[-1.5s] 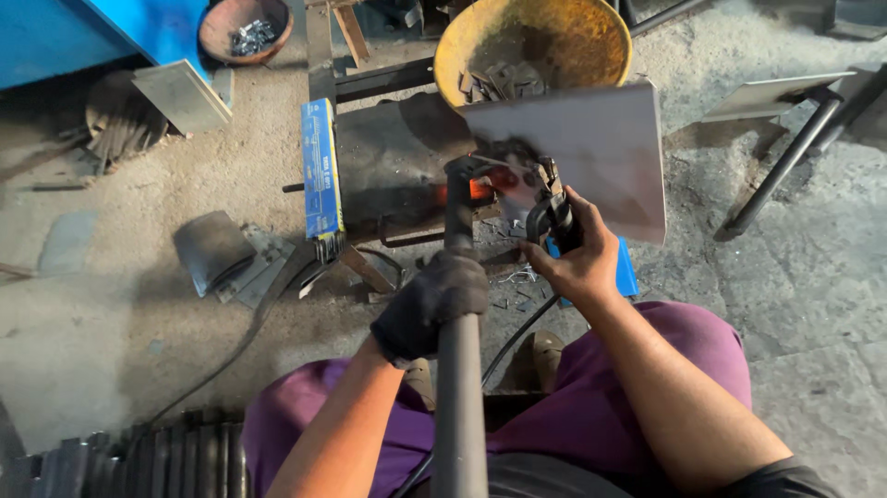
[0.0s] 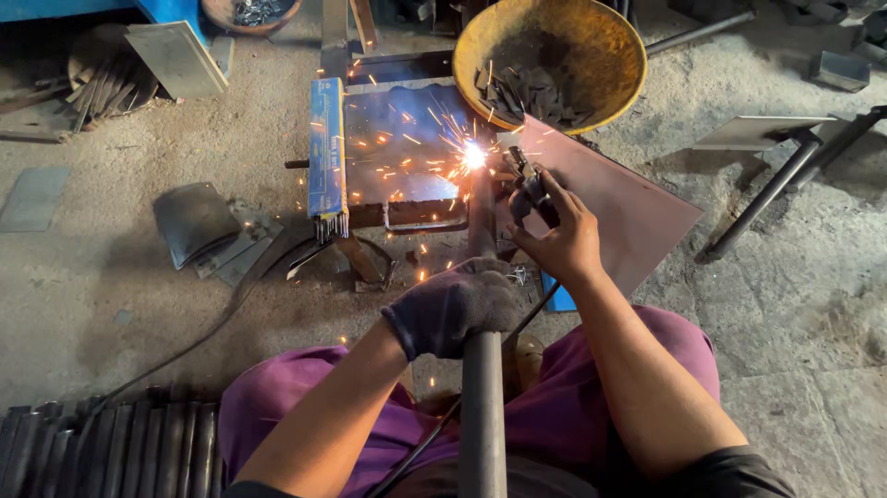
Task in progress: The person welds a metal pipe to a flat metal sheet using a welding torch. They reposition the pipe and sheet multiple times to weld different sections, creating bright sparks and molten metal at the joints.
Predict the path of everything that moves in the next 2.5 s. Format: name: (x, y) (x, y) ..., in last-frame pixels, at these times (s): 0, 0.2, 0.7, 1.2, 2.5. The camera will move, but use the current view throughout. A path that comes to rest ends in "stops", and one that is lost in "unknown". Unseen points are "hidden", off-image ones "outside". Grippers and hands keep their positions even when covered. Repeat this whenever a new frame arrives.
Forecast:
flat rectangular metal sheet: (613, 214) (614, 214) (615, 211) (620, 205) (619, 195)

